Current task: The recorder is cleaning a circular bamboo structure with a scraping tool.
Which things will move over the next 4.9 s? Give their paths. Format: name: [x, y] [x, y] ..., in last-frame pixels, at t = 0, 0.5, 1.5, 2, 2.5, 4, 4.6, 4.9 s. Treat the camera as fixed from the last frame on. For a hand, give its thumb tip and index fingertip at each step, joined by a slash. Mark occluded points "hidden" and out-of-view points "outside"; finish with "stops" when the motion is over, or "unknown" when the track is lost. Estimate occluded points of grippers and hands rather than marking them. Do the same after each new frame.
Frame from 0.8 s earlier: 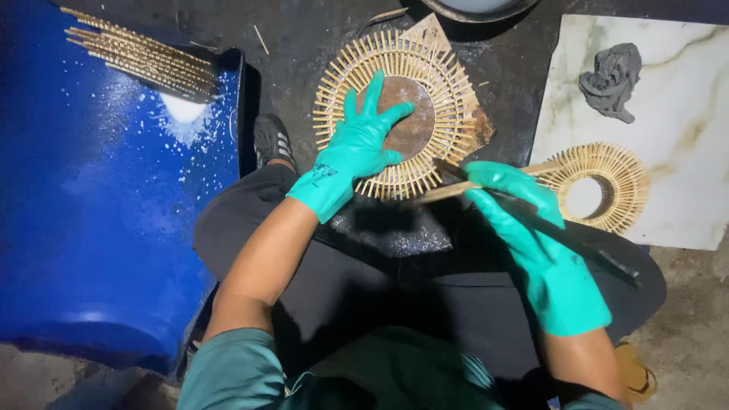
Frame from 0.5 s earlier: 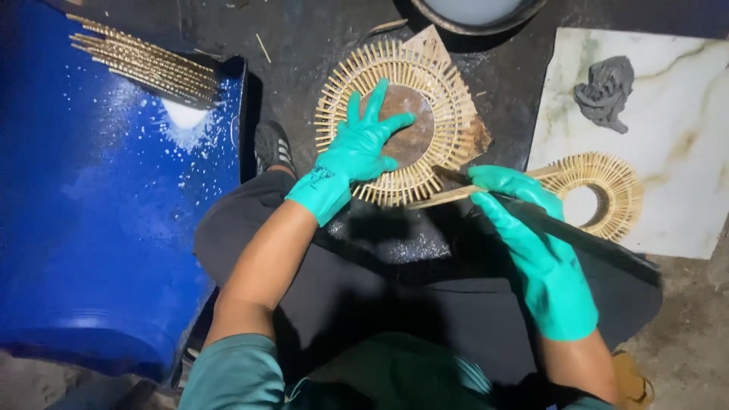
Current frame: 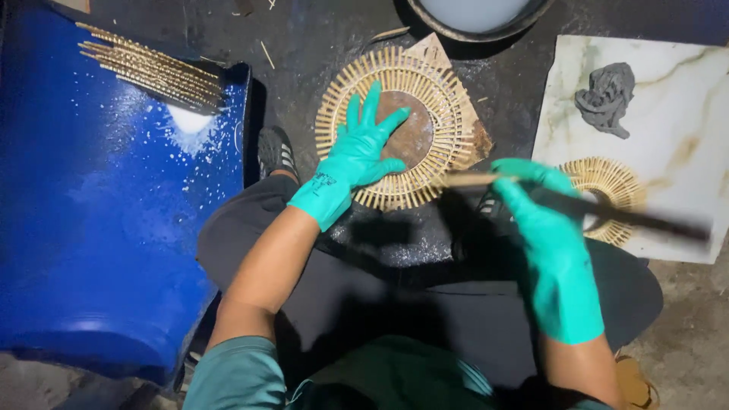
thin wooden scraping stick: [490, 179] [478, 151] [481, 158] [480, 148] [486, 143] [481, 148] [482, 145] [494, 140]
long dark metal blade: [587, 208] [513, 139] [590, 157] [516, 130] [530, 123] [520, 127] [520, 124] [541, 118]
right hand: [498, 184]/[501, 171] [478, 157]/[498, 157] [500, 163]/[504, 154] [483, 146]/[503, 138] [493, 142]/[514, 144] [485, 145]/[499, 136] [486, 142]/[500, 136] [500, 138]/[513, 136]

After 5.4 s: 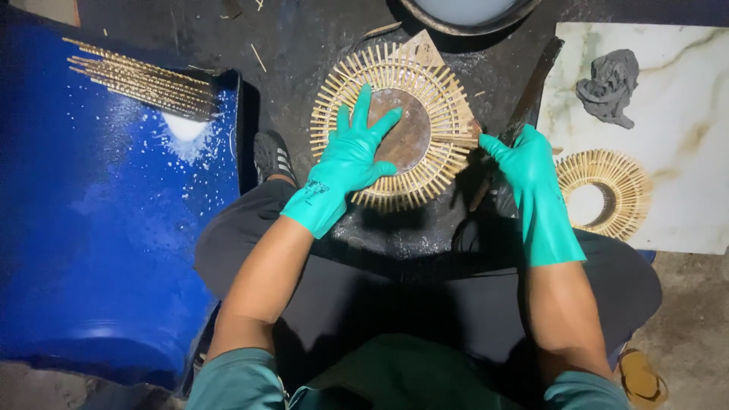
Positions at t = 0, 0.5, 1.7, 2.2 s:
circular bamboo frame with wooden center disc: [392, 126] [392, 125] [397, 133] [411, 119]
thin wooden scraping stick: [480, 142] [480, 139] [523, 119] [505, 112]
long dark metal blade: [518, 118] [515, 115] [549, 131] [536, 118]
left hand: [393, 177]/[399, 114] [394, 177]/[400, 116] [380, 152]/[370, 103] [348, 113]/[331, 107]
right hand: [485, 139]/[498, 134] [481, 137]/[494, 128] [531, 118]/[526, 129] [510, 121]/[503, 130]

